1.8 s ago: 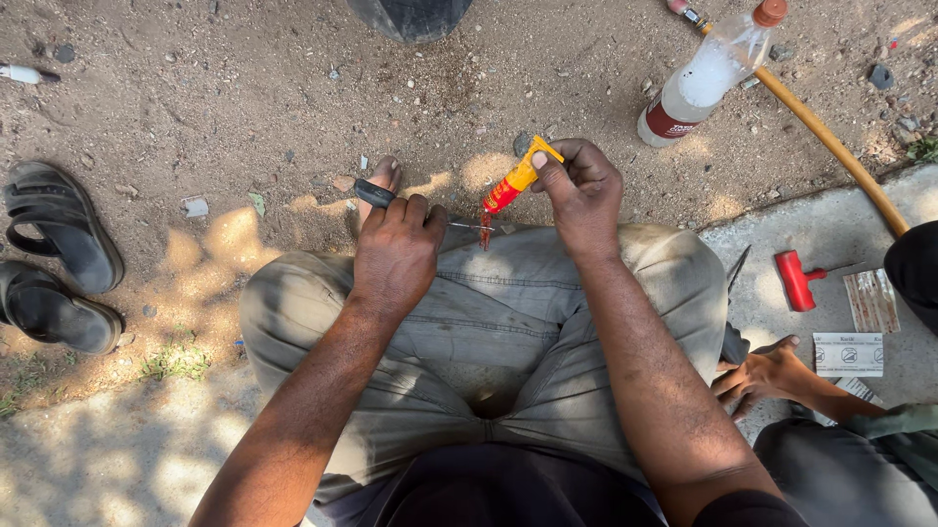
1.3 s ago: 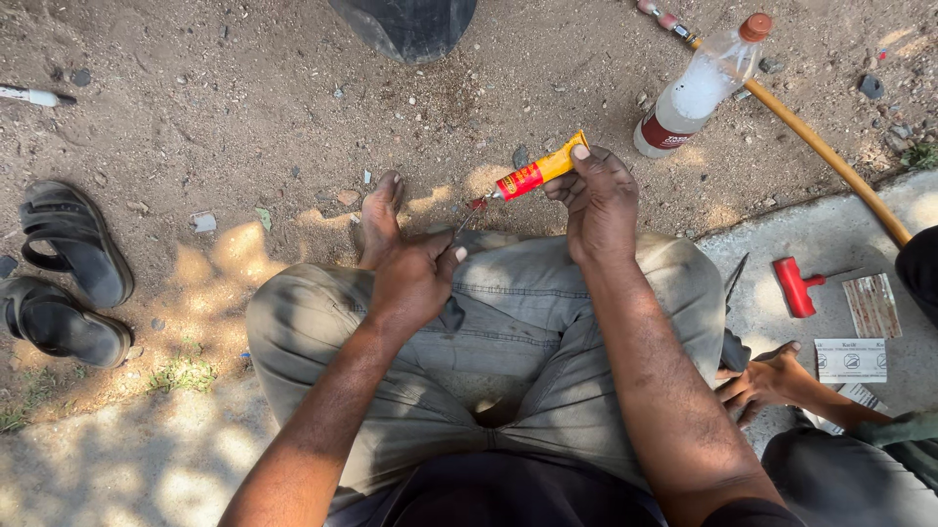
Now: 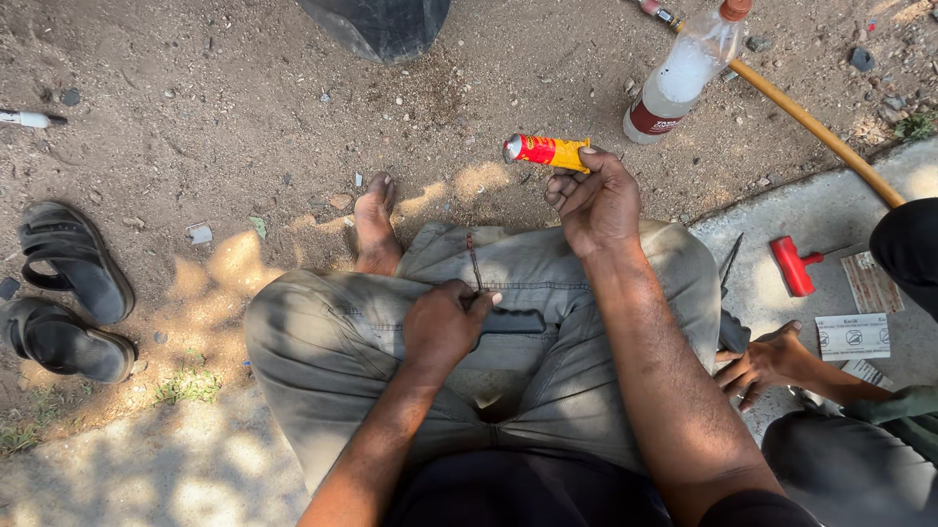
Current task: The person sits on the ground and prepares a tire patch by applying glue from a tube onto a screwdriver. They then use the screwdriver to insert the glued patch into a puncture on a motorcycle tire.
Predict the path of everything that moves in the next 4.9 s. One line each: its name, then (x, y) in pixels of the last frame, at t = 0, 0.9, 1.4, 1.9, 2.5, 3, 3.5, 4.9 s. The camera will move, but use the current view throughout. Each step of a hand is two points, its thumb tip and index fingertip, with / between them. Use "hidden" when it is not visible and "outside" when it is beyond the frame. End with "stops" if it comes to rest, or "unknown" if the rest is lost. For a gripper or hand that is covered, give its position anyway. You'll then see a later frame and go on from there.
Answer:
red and yellow glue tube: (550, 151) (445, 208) (439, 206) (455, 184) (522, 137) (530, 136) (764, 184) hidden
black-handled insertion tool with red tire plug: (495, 318) (486, 324) (486, 324) (486, 324) (486, 324) (486, 324) (486, 324) (367, 259)
small black glue tube cap: hidden (386, 197) (387, 193) (408, 157) (482, 98) (494, 97) (793, 139) hidden
left hand: (493, 300)/(469, 302) (367, 187)/(365, 169) (372, 178)/(362, 166) (389, 140)/(393, 124) (472, 96)/(467, 79) (494, 84)/(484, 62) (454, 248)/(435, 224) (377, 225)/(356, 168)
right hand: (590, 151)/(574, 151) (484, 209)/(477, 198) (476, 215)/(472, 199) (480, 212)/(479, 196) (545, 178)/(540, 165) (559, 171)/(550, 160) (751, 218)/(764, 213) outside

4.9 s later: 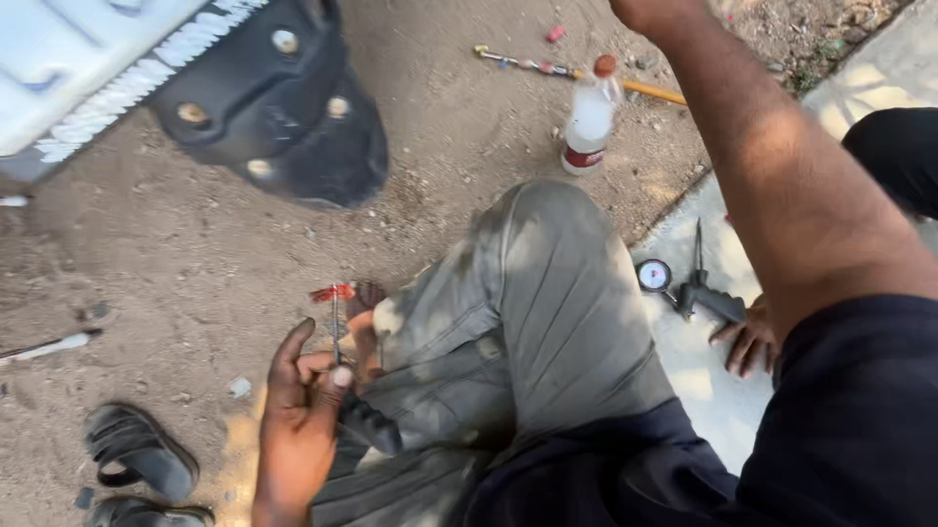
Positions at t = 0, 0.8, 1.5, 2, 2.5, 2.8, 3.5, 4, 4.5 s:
black-handled insertion tool with red tire plug: (356, 410) (476, 292) (460, 299) (423, 300) (426, 317) (394, 306) (370, 296) (378, 297) (373, 286)
yellow air hose with metal nozzle: (633, 86) (575, 118) (598, 9) outside (523, 24) (505, 77) (489, 76) (485, 69) (468, 55)
left hand: (353, 378)/(321, 329) (487, 258)/(476, 249) (446, 259)/(445, 261) (431, 287)/(438, 280) (406, 282)/(408, 279) (364, 268)/(358, 270) (323, 253)/(322, 255) (330, 256)/(323, 259) (338, 237)/(326, 242)
right hand: outside (576, 105)/(578, 92) (583, 23)/outside outside (376, 36)/(397, 34) (321, 35)/(339, 47) (270, 10)/(280, 16) outside/(265, 25) (254, 5)/(274, 29)

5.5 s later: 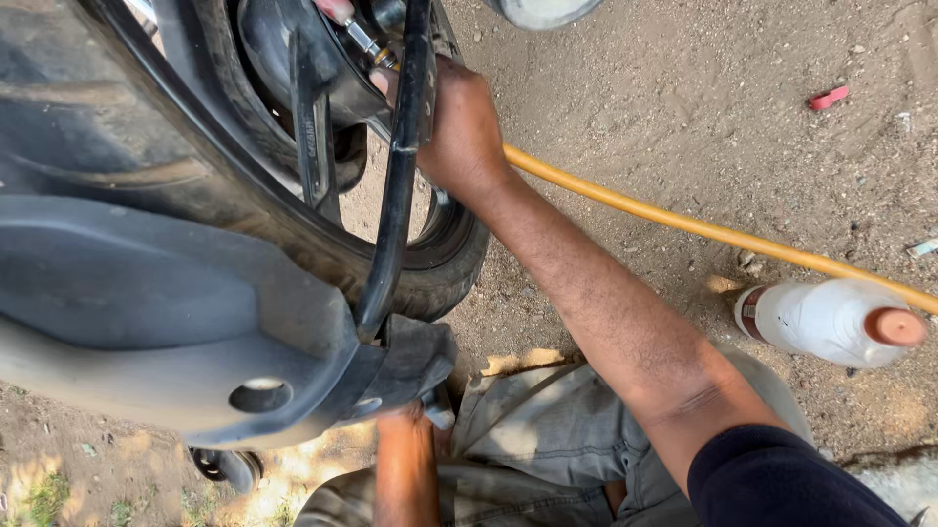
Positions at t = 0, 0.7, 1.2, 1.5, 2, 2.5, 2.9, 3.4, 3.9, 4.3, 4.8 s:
black-handled insertion tool with red tire plug: (437, 407) (435, 426) (467, 423) (487, 402) (507, 427) (510, 427) (514, 425) (514, 420) (519, 412) (517, 406) (513, 405)
yellow air hose with metal nozzle: (674, 221) (656, 195) (676, 203) (686, 206) (680, 210) (677, 213) (678, 215) (662, 196) (650, 215) (644, 194) (667, 200)
left hand: (391, 341)/(396, 325) (386, 346)/(395, 333) (444, 355)/(454, 350) (482, 373)/(503, 380) (479, 348)/(506, 373) (476, 341)/(496, 368) (475, 336)/(496, 363) (476, 337)/(497, 362) (482, 332)/(503, 362) (475, 330)/(496, 354) (479, 324)/(496, 355)
right hand: (377, 75)/(394, 81) (391, 95)/(399, 83) unknown

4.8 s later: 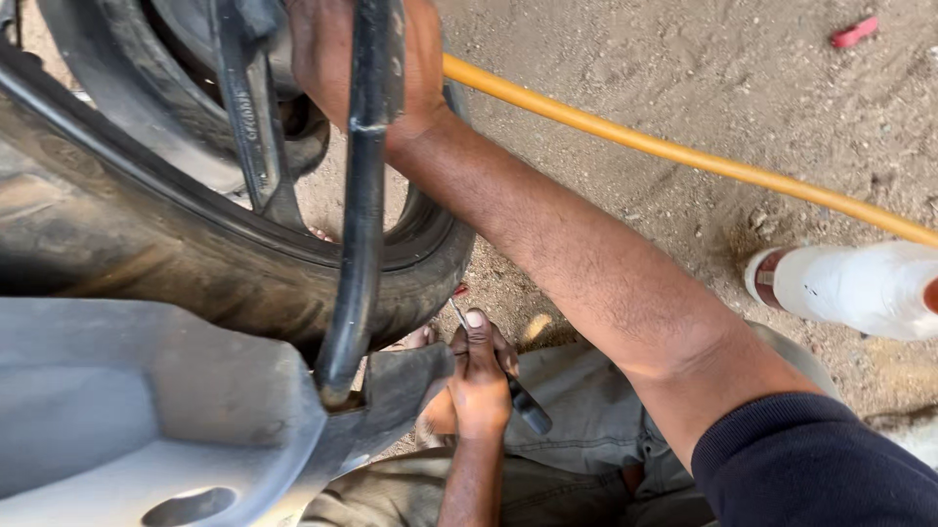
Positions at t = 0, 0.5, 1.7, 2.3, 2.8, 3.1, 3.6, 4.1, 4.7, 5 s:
black-handled insertion tool with red tire plug: (520, 398) (525, 399) (519, 394) (522, 393) (521, 390) (521, 390) (520, 389) (516, 383) (499, 371) (476, 364)
yellow air hose with metal nozzle: (674, 151) (674, 148) (669, 148) (675, 147) (672, 144) (673, 143) (678, 143) (687, 174) (762, 196) (762, 196)
left hand: (471, 315)/(494, 345) (475, 313)/(495, 336) (466, 310)/(488, 332) (467, 307)/(492, 333) (466, 307)/(489, 329) (464, 305)/(491, 328) (464, 304)/(492, 328) (461, 304)/(487, 328) (460, 296)/(480, 319) (455, 303)/(463, 314)
right hand: outside/(306, 6) outside outside outside outside outside outside (269, 7)/outside (503, 416)/(504, 323) (461, 392)/(465, 340)

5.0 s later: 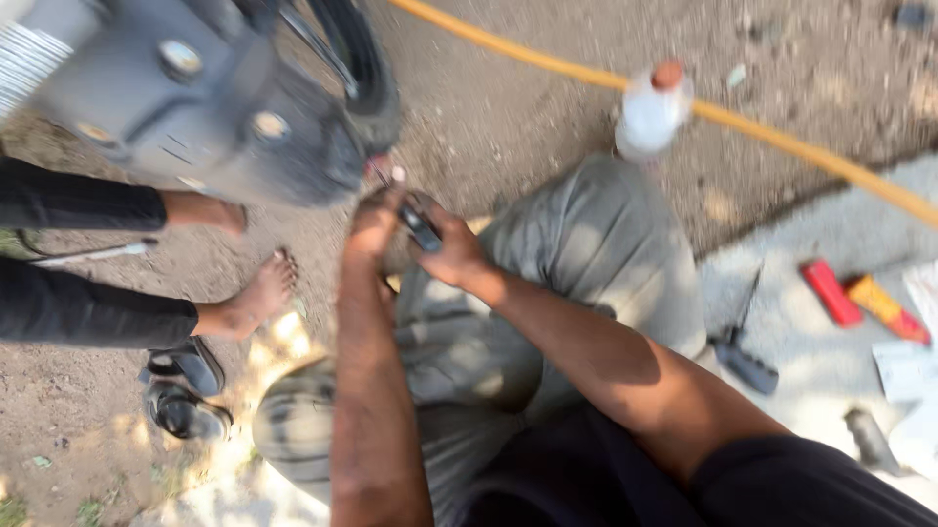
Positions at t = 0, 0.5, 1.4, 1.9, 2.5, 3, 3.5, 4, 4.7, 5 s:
left hand: (397, 179)/(406, 197) (326, 122)/(333, 106) (309, 146)/(329, 130) (311, 154)/(329, 137) stops
right hand: (405, 233)/(404, 186) (397, 227)/(405, 197) (407, 232)/(400, 205) (406, 232)/(397, 215) (416, 224)/(410, 194) (412, 216)/(414, 183) (412, 209)/(415, 180) (417, 216)/(415, 183) (417, 226)/(407, 196) (415, 225)/(407, 199)

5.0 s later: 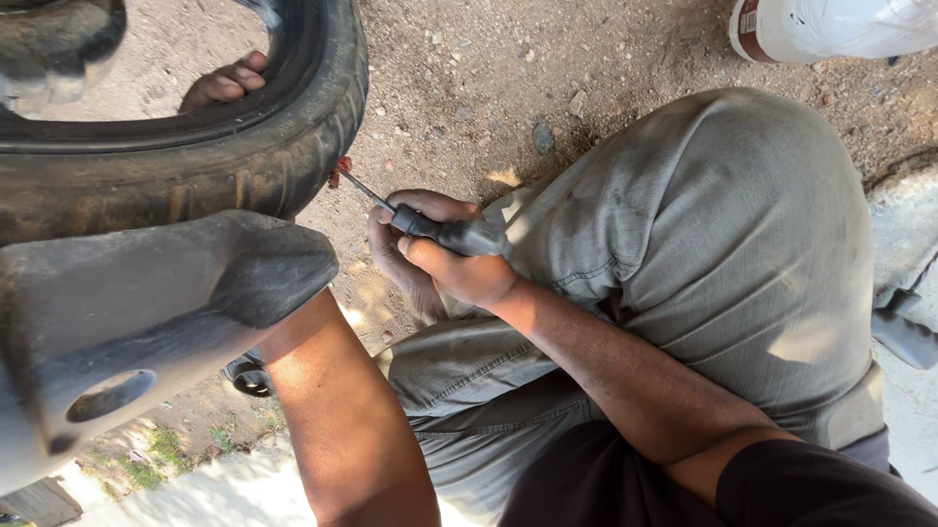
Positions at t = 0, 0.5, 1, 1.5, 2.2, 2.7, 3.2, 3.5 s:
black-handled insertion tool with red tire plug: (431, 230) (427, 231) (416, 257) stops
left hand: (223, 191)/(238, 148) (221, 191)/(235, 147) (224, 188)/(238, 143) (218, 183)/(232, 136) (210, 162)/(223, 113) (205, 161)/(217, 110) (215, 164)/(227, 112) (215, 157)/(224, 105)
right hand: (406, 245)/(386, 205) (405, 249)/(379, 214) (400, 245)/(383, 204) (386, 242)/(374, 204) (397, 245)/(371, 204) stops

